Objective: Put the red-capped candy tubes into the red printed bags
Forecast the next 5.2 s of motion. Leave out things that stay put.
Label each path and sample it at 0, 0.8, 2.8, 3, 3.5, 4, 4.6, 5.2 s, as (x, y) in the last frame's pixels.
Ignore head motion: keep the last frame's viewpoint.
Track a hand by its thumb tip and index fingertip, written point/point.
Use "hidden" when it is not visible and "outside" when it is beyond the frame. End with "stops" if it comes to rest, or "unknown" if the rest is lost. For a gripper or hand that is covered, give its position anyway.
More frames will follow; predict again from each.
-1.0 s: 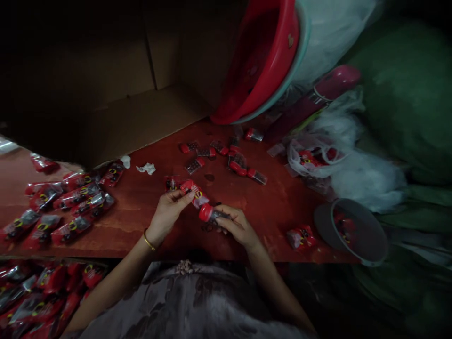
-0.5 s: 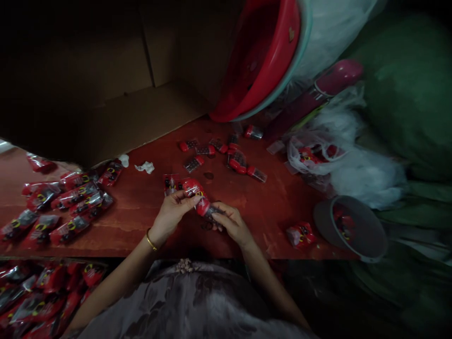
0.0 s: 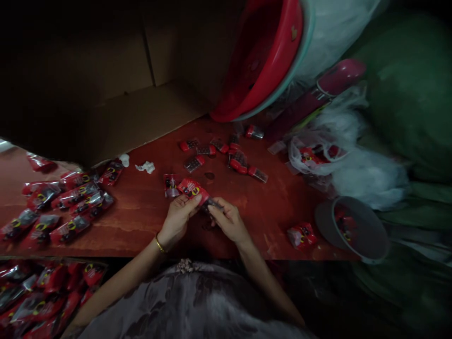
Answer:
red printed bag: (193, 191) (192, 188) (57, 168) stops
red-capped candy tube: (205, 201) (196, 193) hidden hidden hidden hidden hidden hidden
red printed bag: hidden hidden (190, 191) (183, 195) (184, 191) (191, 193) (193, 192) (190, 201)
red-capped candy tube: hidden hidden (216, 191) (216, 191) (214, 194) (209, 214) (202, 217) (204, 215)
left hand: (203, 196)/(199, 195) (202, 199)/(200, 199) (189, 194)/(183, 182) (184, 199)/(183, 198) (184, 191)/(178, 196) (190, 191)/(187, 193) (194, 193)/(190, 195) (191, 193)/(190, 197)
right hand: (207, 207)/(206, 211) (195, 200)/(207, 207) (199, 191)/(196, 200) (190, 200)/(186, 202) (222, 196)/(215, 184) (216, 218)/(211, 221) (209, 219)/(204, 221) (211, 218)/(208, 222)

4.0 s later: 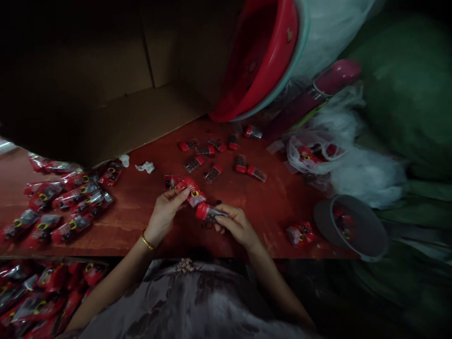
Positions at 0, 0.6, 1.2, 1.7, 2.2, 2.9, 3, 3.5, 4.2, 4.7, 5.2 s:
red printed bag: (191, 192) (193, 191) (190, 199) (189, 191) (185, 190) (174, 191) (158, 189) hidden hidden hidden hidden
red-capped candy tube: (208, 213) (202, 216) (204, 213) (201, 204) (194, 201) (179, 196) (162, 192) hidden hidden hidden hidden
red printed bag: hidden hidden hidden hidden hidden hidden hidden (181, 188) (189, 187) (195, 193) (185, 189)
red-capped candy tube: (213, 172) (213, 172) (213, 172) (213, 172) (213, 172) (213, 172) (213, 172) (214, 176) (216, 179) stops
left hand: (190, 190)/(187, 193) (193, 192)/(190, 195) (191, 192)/(190, 196) (200, 201)/(194, 194) (200, 198)/(198, 194) (190, 197)/(191, 194) (169, 189)/(172, 188) (187, 195)/(185, 183) (191, 182)/(193, 178) (196, 193)/(196, 191) (186, 186)/(182, 191)
right hand: (216, 217)/(211, 220) (209, 218)/(204, 220) (211, 216)/(208, 221) (206, 211)/(203, 214) (199, 212)/(196, 216) (186, 203)/(191, 207) (188, 194)/(191, 190) (205, 193)/(207, 182) (206, 196)/(203, 189) (205, 192)/(201, 200) (207, 182)/(217, 181)

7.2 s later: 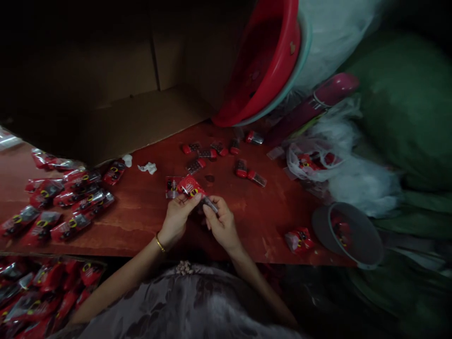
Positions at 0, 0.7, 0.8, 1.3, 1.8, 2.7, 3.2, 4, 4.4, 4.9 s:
red printed bag: (191, 189) (186, 189) (172, 188) (43, 199) stops
red-capped candy tube: (203, 200) (192, 194) (179, 191) hidden hidden hidden hidden hidden hidden hidden
red printed bag: hidden hidden hidden (183, 187) (188, 188) (189, 189) (191, 190) (195, 197) (192, 191) (184, 190)
red-capped candy tube: (242, 168) (242, 168) (242, 168) (219, 175) (218, 185) (220, 186) (214, 193) (210, 211) (205, 205) (195, 200)
left hand: (203, 196)/(199, 193) (198, 199)/(197, 200) (181, 193)/(180, 194) (181, 190)/(179, 180) (192, 186)/(194, 182) (188, 188)/(183, 192) (188, 187)/(185, 192) (194, 192)/(192, 195) (203, 198)/(200, 194) (201, 195)/(199, 192)
right hand: (204, 206)/(205, 203) (193, 202)/(201, 198) (198, 194)/(203, 188) (209, 187)/(211, 175) (207, 196)/(205, 190) (225, 183)/(213, 174) (218, 199)/(218, 187) (216, 219)/(217, 208) (208, 213)/(211, 203) (197, 212)/(202, 196)

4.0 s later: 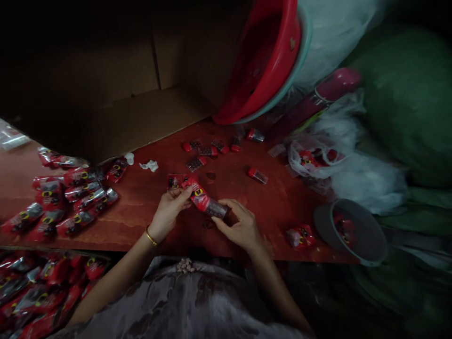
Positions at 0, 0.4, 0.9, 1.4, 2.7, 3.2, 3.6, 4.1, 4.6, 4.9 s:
red printed bag: (196, 193) (193, 187) (186, 187) (114, 178) (66, 187) stops
red-capped candy tube: (211, 207) (206, 201) (196, 196) (124, 179) hidden hidden hidden hidden hidden hidden
red printed bag: hidden hidden hidden (192, 183) (201, 176) (187, 183) (189, 181) (196, 185) (188, 185) (179, 179)
red-capped candy tube: (258, 175) (258, 175) (258, 175) (255, 172) (226, 173) (223, 173) (218, 203) (208, 200) (198, 195) (190, 190)
left hand: (195, 188)/(193, 192) (204, 194)/(201, 190) (202, 191)/(200, 189) (129, 174)/(133, 176) (198, 186)/(197, 181) (190, 178)/(188, 182) (191, 178)/(190, 181) (200, 187)/(198, 188) unknown
right hand: (217, 215)/(218, 205) (209, 209)/(212, 200) (198, 208)/(204, 193) (241, 173)/(249, 166) (206, 183)/(204, 195) (218, 181)/(217, 167) (226, 199)/(217, 198) (216, 199)/(207, 200) (209, 196)/(203, 195) (203, 195)/(200, 196)

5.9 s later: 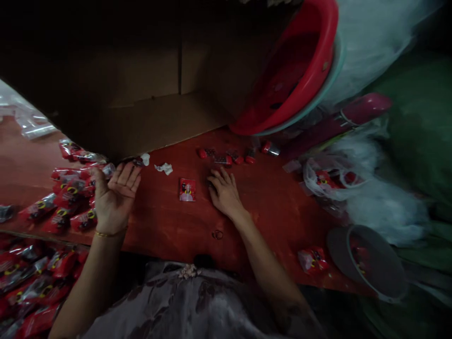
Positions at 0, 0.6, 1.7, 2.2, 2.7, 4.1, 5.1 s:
red printed bag: (187, 189) (197, 187) (199, 185) (203, 187) (201, 190) (219, 189) (208, 191)
red-capped candy tube: (216, 173) (230, 189) stops
left hand: (105, 167)/(129, 166) (199, 192)/(199, 187) (201, 190)/(199, 183) (198, 185)/(200, 181) (197, 191)/(200, 183) (202, 184)/(198, 172) (211, 189)/(207, 189)
right hand: (212, 187)/(206, 179) (215, 205)/(213, 199) (215, 212)/(210, 208) (207, 200)/(207, 190) (204, 193)/(199, 188) (228, 190)/(221, 199) (224, 194)/(219, 195)

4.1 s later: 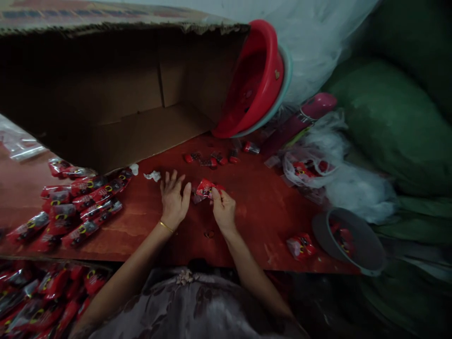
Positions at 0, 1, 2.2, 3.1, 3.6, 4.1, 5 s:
red printed bag: (206, 190) (196, 192) (197, 197) (198, 188) (200, 183) (202, 191) (193, 190)
red-capped candy tube: (217, 189) (217, 189) (212, 214) (207, 200) (208, 197) (209, 204) (200, 201)
left hand: (189, 186)/(185, 176) (196, 190)/(194, 190) (204, 196)/(202, 197) (206, 197)/(206, 201) (202, 197)/(205, 201) (215, 201)/(215, 211) (204, 191)/(206, 195)
right hand: (213, 189)/(209, 199) (209, 193)/(206, 196) (218, 214)/(212, 212) (210, 205)/(207, 213) (211, 203)/(207, 208) (209, 209)/(203, 213) (203, 209)/(198, 208)

